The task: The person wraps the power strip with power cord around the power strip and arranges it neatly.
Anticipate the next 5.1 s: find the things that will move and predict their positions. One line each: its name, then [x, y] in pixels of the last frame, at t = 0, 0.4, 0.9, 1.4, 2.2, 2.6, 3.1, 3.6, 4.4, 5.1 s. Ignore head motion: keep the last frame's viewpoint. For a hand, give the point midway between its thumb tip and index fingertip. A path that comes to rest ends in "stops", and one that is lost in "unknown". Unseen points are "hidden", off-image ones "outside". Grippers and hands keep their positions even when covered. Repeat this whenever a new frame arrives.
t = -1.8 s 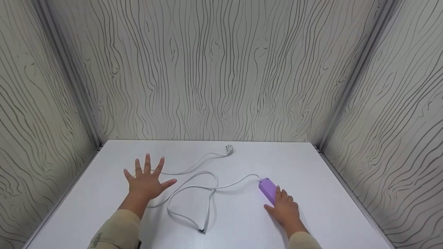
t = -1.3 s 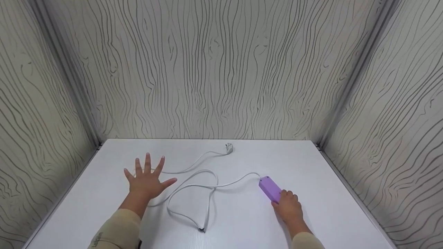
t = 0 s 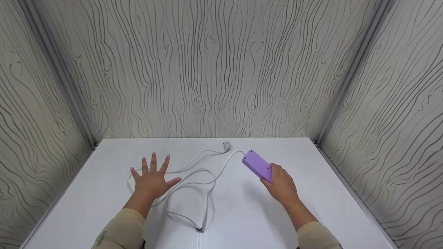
purple power strip with white cord: [262, 170] [255, 168] [248, 167] [246, 167] [236, 171] [234, 178] [232, 198] [229, 209] [236, 186] [249, 167]
left hand: [180, 173] [186, 172] [212, 175] [221, 175] [232, 193] [232, 196] [221, 203] [216, 199] [214, 183] [213, 182]
right hand: [272, 178] [264, 175] [257, 175] [255, 176] [245, 180] [242, 186] [240, 204] [240, 215] [247, 196] [259, 177]

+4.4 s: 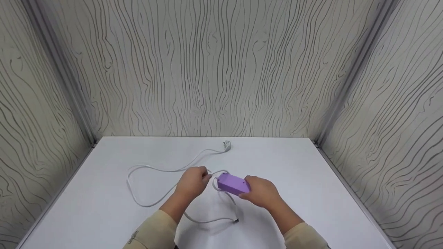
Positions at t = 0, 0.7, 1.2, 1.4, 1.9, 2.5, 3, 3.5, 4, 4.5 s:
purple power strip with white cord: [237, 186] [251, 167] [262, 161] [264, 160] [277, 151] [270, 147] [261, 152] [243, 172] [232, 202] [232, 213]
left hand: [214, 183] [214, 181] [212, 192] [213, 197] [208, 210] [203, 214] [201, 207] [201, 201] [199, 191] [202, 181]
right hand: [248, 196] [260, 177] [271, 171] [274, 169] [286, 161] [278, 156] [269, 159] [252, 178] [242, 205] [243, 216]

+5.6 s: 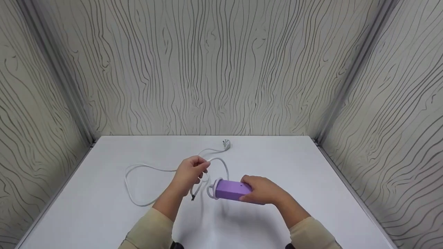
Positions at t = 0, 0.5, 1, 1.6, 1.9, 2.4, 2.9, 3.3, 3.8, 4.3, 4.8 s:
purple power strip with white cord: [236, 191] [239, 178] [240, 181] [244, 167] [245, 164] [242, 166] [238, 177] [237, 184] [237, 188] [233, 195] [229, 203]
left hand: [214, 171] [220, 181] [228, 192] [226, 201] [227, 201] [229, 207] [225, 216] [219, 215] [217, 213] [210, 205] [212, 197]
right hand: [245, 198] [248, 187] [248, 188] [255, 176] [254, 172] [251, 174] [246, 185] [246, 190] [246, 194] [243, 201] [239, 209]

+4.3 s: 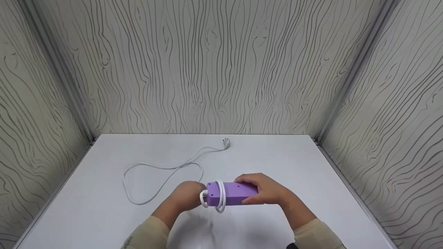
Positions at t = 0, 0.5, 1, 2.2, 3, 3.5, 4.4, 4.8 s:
purple power strip with white cord: [233, 194] [229, 202] [228, 207] [233, 182] [235, 171] [237, 167] [249, 159] [254, 158]
left hand: [210, 204] [212, 195] [215, 192] [222, 184] [231, 190] [231, 192] [224, 202] [225, 206]
right hand: [243, 199] [239, 207] [238, 212] [241, 190] [246, 179] [247, 176] [259, 167] [262, 165]

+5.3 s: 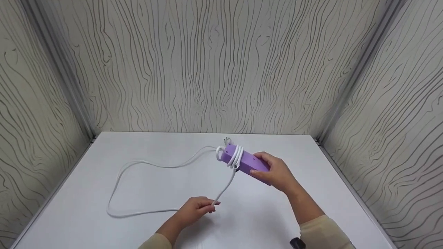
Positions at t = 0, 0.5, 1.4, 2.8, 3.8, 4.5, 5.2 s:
purple power strip with white cord: [247, 163] [241, 177] [233, 203] [231, 194] [241, 170] [247, 162] [257, 155]
left hand: [222, 211] [220, 208] [213, 191] [210, 171] [229, 183] [230, 194] [222, 198]
right hand: [256, 170] [250, 183] [244, 208] [241, 200] [251, 178] [255, 169] [265, 161]

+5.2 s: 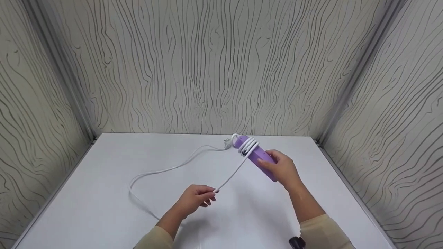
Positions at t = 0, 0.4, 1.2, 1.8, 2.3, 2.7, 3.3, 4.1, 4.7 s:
purple power strip with white cord: [258, 156] [257, 158] [243, 177] [235, 189] [231, 200] [230, 203] [232, 195] [237, 180] [241, 172]
left hand: [223, 199] [221, 202] [217, 198] [214, 191] [214, 184] [217, 181] [221, 180] [232, 184] [234, 190]
right hand: [265, 162] [265, 164] [252, 184] [245, 194] [242, 205] [241, 207] [241, 201] [246, 187] [251, 181]

